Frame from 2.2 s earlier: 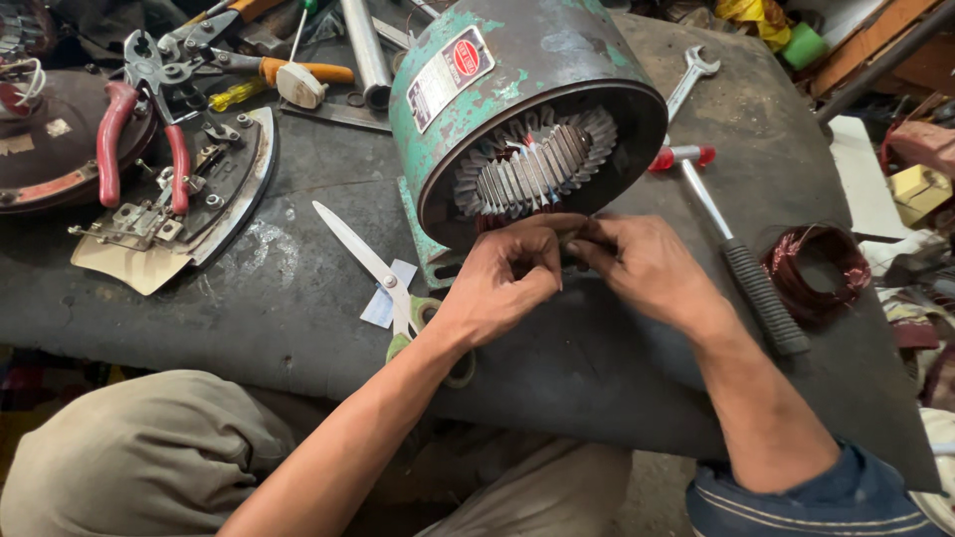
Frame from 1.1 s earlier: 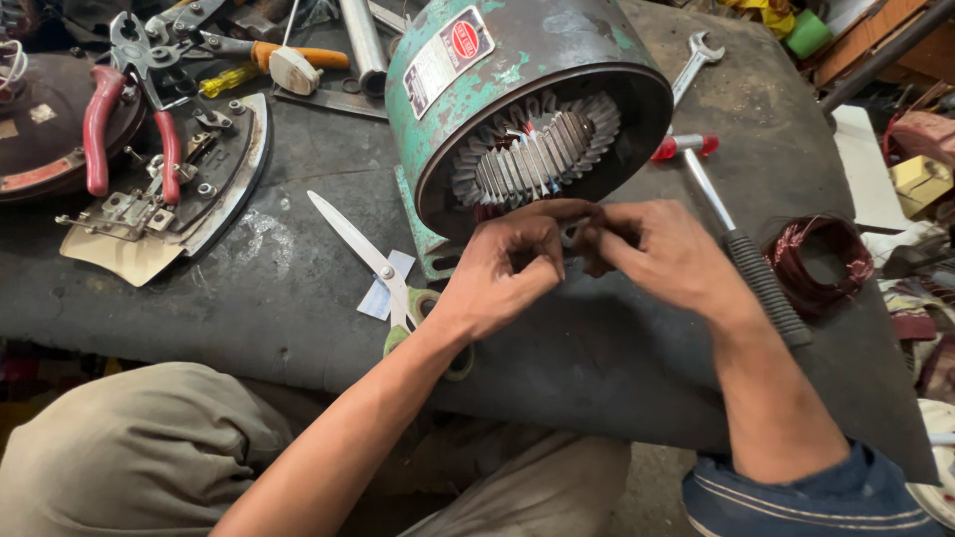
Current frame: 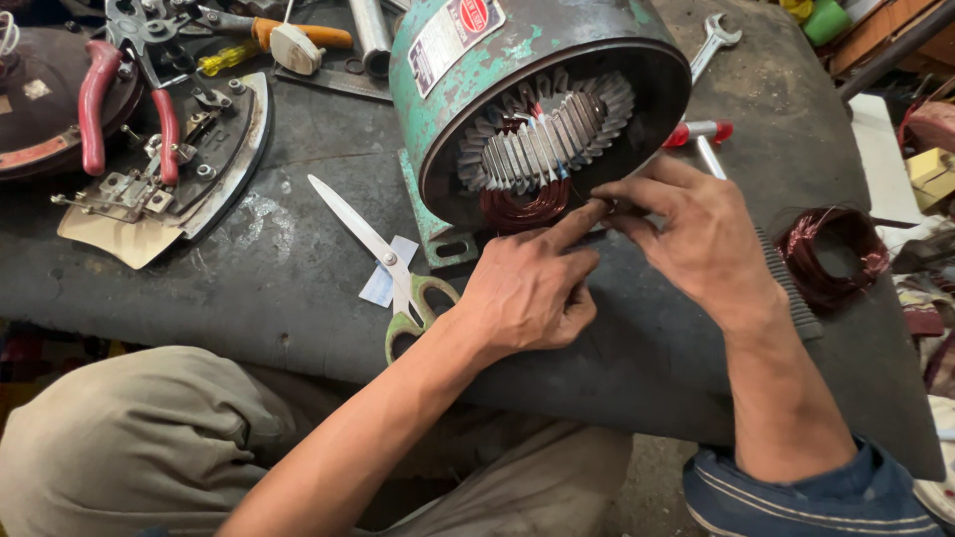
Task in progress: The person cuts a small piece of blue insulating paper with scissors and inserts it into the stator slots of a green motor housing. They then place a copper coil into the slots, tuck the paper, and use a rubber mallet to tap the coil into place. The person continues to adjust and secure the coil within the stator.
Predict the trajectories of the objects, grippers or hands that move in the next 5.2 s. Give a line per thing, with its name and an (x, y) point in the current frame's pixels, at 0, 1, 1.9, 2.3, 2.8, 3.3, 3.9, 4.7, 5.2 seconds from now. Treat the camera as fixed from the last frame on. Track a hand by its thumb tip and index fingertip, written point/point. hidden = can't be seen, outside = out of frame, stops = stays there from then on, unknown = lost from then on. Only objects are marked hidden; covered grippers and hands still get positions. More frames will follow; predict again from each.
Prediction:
green motor housing: (537, 98) (537, 98) (537, 98) (537, 98) (537, 98) (537, 98) (537, 93) (518, 92) (519, 89)
copper wire coil: (525, 204) (518, 202) (534, 193) (539, 190) (518, 197) (527, 208) (527, 208) (499, 219) (506, 216)
left hand: (577, 292)/(574, 276) (583, 282)/(585, 261) (574, 226)/(560, 173) (574, 228)/(556, 176) (563, 239)/(568, 197) (474, 184)/(418, 94) (455, 182)/outside (449, 209)/(328, 26) (447, 210)/(337, 32)
right hand: (610, 220)/(602, 185) (598, 209)/(601, 173) (586, 216)/(578, 184) (585, 210)/(585, 179) (603, 204)/(598, 179) (594, 205)/(596, 182) (613, 191)/(625, 162) (496, 245)/(513, 211) (555, 231)/(525, 209)

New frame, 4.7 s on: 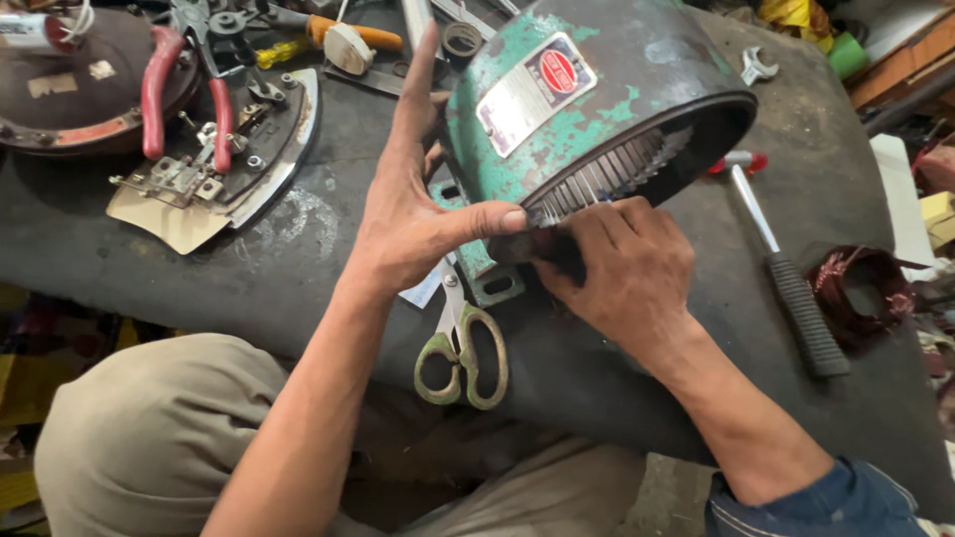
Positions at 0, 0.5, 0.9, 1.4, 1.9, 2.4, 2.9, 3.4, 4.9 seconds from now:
green motor housing: (594, 119) (594, 117) (594, 120) (588, 126) (583, 133) (586, 155) (610, 149) (618, 104) (665, 135)
copper wire coil: (555, 239) (559, 235) (569, 237) (573, 234) (578, 236) (592, 256) (500, 149) hidden (587, 194)
left hand: (526, 230)/(419, 42) (521, 230)/(426, 48) (515, 238)/(432, 54) (503, 250)/(418, 54) (509, 256)/(413, 52) (542, 304)/(388, 87) (492, 166)/(426, 75) outside (594, 116)/outside
right hand: (544, 263)/(567, 232) (603, 253)/(578, 231) (621, 242)/(618, 220) (615, 240)/(615, 233) (697, 180)/(752, 118) (786, 93)/(701, 64) outside (435, 167)/(449, 78) (719, 163)/(769, 51)

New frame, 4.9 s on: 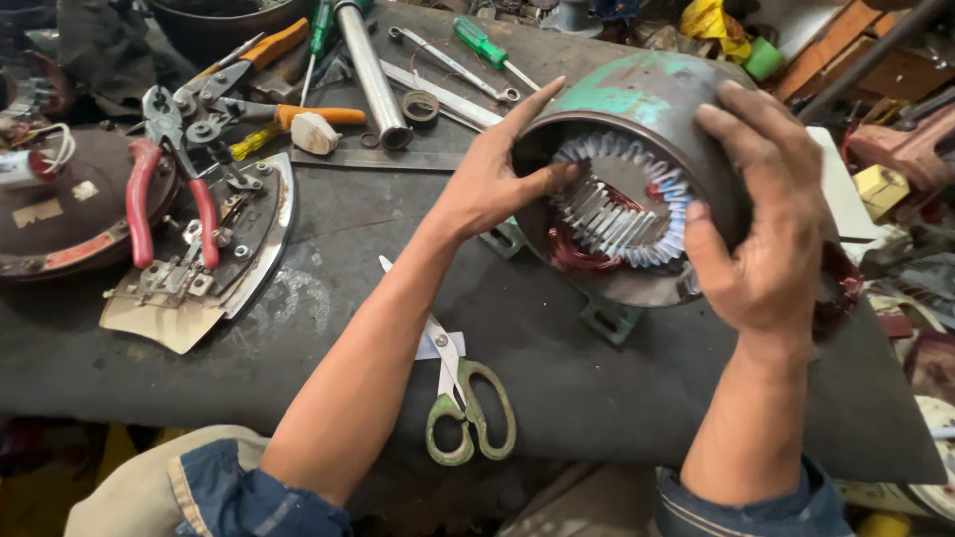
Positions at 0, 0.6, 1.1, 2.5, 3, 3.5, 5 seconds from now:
green motor housing: (634, 179) (671, 200) (663, 204) stops
copper wire coil: (582, 254) (623, 292) (615, 294) (616, 340) (622, 358) (632, 334) hidden
left hand: (571, 177)/(558, 77) (580, 279)/(592, 110) (560, 196)/(563, 123) (611, 382)/(574, 343) (613, 412)/(594, 357) (629, 400)/(595, 344) (593, 352)/(606, 326)
right hand: (692, 218)/(716, 126) (765, 231)/(779, 146) (789, 283)/(850, 227) (614, 342)/(633, 320) (615, 364)/(636, 346) (658, 332)/(659, 331) (641, 323)/(638, 300)

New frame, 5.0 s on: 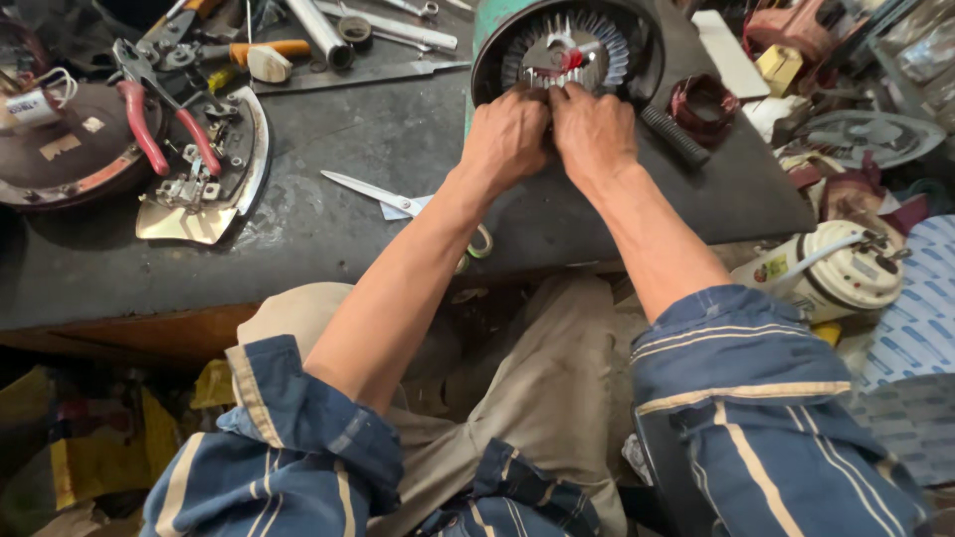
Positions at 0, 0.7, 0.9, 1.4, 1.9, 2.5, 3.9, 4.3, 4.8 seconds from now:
green motor housing: (567, 45) (567, 45) (567, 45) (567, 45) (573, 39) (577, 34) (569, 24) stops
copper wire coil: hidden hidden hidden (548, 130) (573, 135) (576, 129) (567, 82) (554, 81) (535, 78)
left hand: (536, 141)/(540, 118) (562, 163)/(548, 138) (557, 145)/(546, 126) (544, 136)/(526, 110) (552, 115)/(508, 94) (557, 117)/(459, 83) (556, 85)/(532, 65) (542, 97)/(505, 54) (528, 93)/(492, 44)
right hand: (564, 111)/(560, 99) (573, 119)/(560, 106) (571, 110)/(559, 99) (569, 146)/(568, 118) (585, 156)/(594, 132) (582, 145)/(591, 131) (594, 99)/(582, 75) (574, 86)/(582, 69) (604, 85)/(609, 83)

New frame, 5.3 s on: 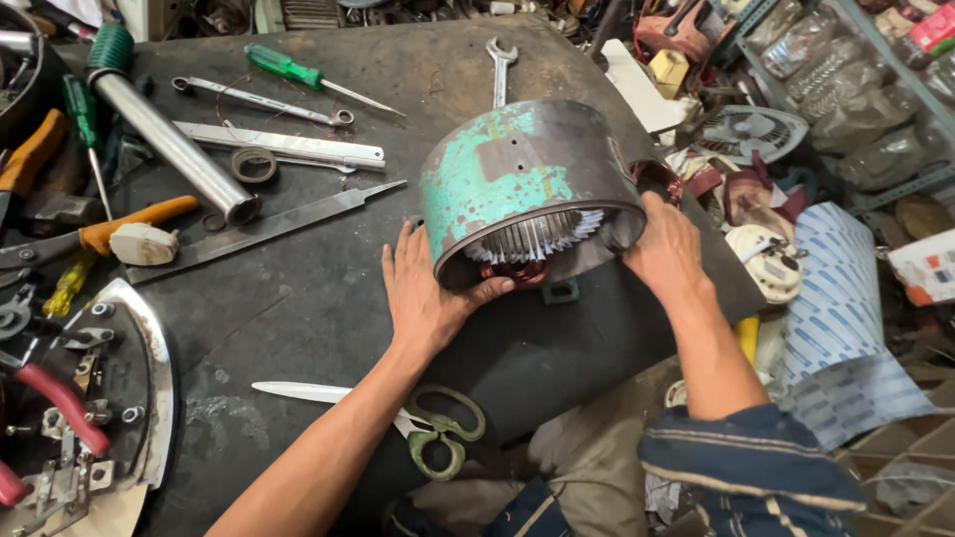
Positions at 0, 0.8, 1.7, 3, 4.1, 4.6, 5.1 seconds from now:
red-tipped mallet: (674, 255) (730, 278) (596, 339) (582, 350) (566, 339) (583, 347) (535, 349)
left hand: (510, 287)/(450, 222) (512, 289)/(456, 223) (512, 285)/(449, 218) (517, 293)/(453, 220) (517, 307)/(456, 221) stops
right hand: (632, 232)/(643, 208) (687, 371)/(704, 340) (616, 394)/(620, 353) (592, 414)/(601, 370) (593, 409)/(596, 365) (594, 404)/(597, 365) (578, 405)/(566, 368)

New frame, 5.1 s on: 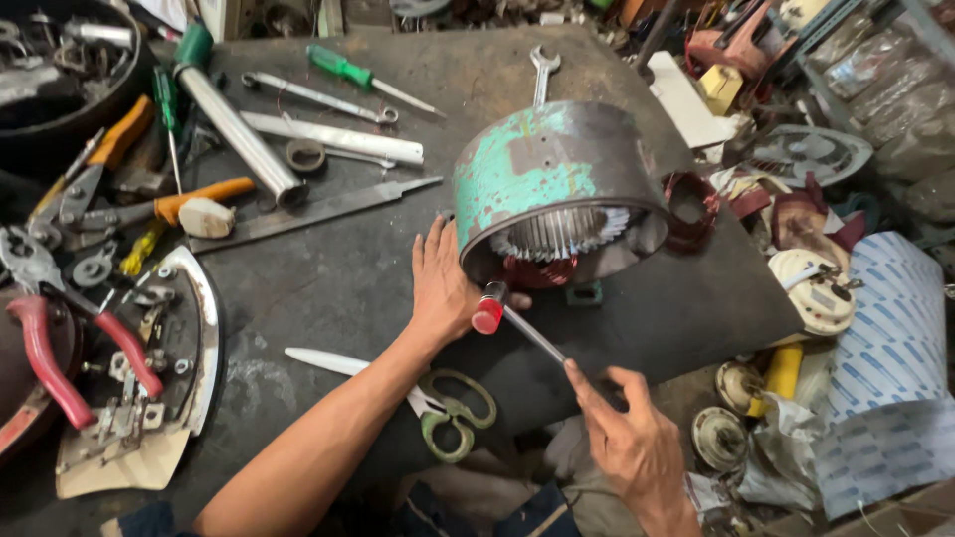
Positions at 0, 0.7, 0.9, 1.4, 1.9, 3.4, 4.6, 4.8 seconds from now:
red-tipped mallet: (546, 348) (582, 335) (568, 340) (579, 338) (590, 338) (575, 334) (649, 365) (691, 367)
right hand: (582, 404)/(573, 366) (599, 403)/(603, 357) (591, 406)/(597, 360) (595, 405)/(597, 361) (608, 402)/(612, 361) (593, 403)/(595, 357) (651, 422)/(663, 381) (689, 423)/(706, 383)

